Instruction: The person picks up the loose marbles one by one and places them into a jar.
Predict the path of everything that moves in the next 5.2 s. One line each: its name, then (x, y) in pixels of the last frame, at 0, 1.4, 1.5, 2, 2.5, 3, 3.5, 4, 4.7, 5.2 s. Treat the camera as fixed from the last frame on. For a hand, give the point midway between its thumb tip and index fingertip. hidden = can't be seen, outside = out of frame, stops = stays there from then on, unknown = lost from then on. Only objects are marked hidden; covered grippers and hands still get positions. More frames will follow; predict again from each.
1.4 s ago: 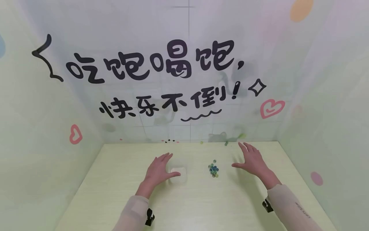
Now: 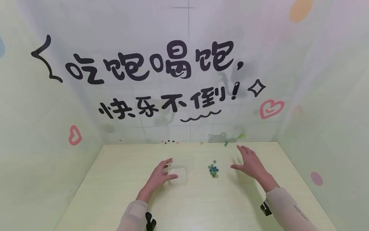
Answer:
right hand: (230, 156) (227, 155) (227, 155) (224, 153) (219, 154) (215, 155) (214, 156) (212, 159) (210, 161) (209, 162)

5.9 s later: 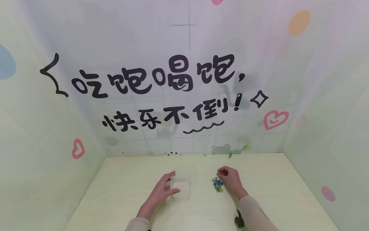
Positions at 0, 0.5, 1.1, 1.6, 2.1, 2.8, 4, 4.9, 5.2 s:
green glass marble: (218, 174) (218, 173) (220, 172) (221, 171) (221, 171) (217, 172) (199, 175) (193, 178) (192, 179)
right hand: (213, 174) (213, 173) (215, 172) (216, 170) (216, 171) (212, 171) (194, 174) (188, 176) (188, 177)

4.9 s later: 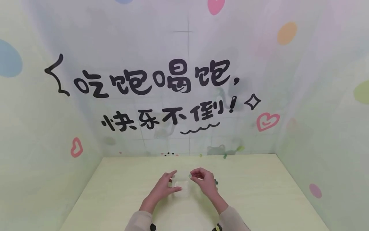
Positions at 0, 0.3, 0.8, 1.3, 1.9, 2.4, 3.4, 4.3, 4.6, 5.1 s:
green glass marble: (190, 176) (189, 176) (189, 177) (189, 177) (183, 184) stops
right hand: (185, 174) (185, 175) (184, 176) (184, 176) (185, 176) (186, 176) (196, 180) (206, 181) (209, 180) (212, 183)

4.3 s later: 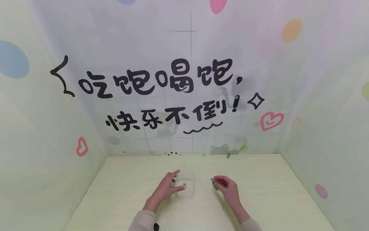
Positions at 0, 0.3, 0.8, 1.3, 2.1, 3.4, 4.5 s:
right hand: (209, 180) (212, 180) (215, 183) (215, 186) stops

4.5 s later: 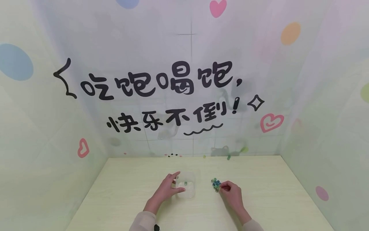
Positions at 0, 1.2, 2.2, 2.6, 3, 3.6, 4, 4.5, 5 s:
yellow-green glass marble: (220, 188) (213, 182) (204, 181) (199, 182) (196, 182) (193, 184) (191, 184) (188, 185) (186, 186)
right hand: (215, 188) (208, 182) (199, 181) (194, 181) (191, 182) (188, 183) (190, 183) (195, 183) (202, 182)

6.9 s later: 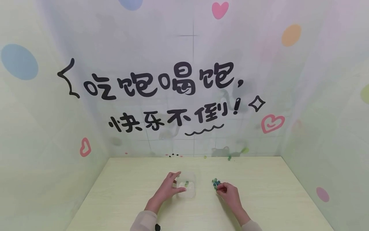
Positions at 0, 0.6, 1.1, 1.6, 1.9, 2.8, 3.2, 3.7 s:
green glass marble: (217, 190) (216, 191) (215, 191) (215, 190) (214, 189) (210, 186) (207, 183) (204, 181)
right hand: (212, 190) (212, 192) (210, 192) (210, 191) (209, 189) (206, 186) (203, 184) (199, 182)

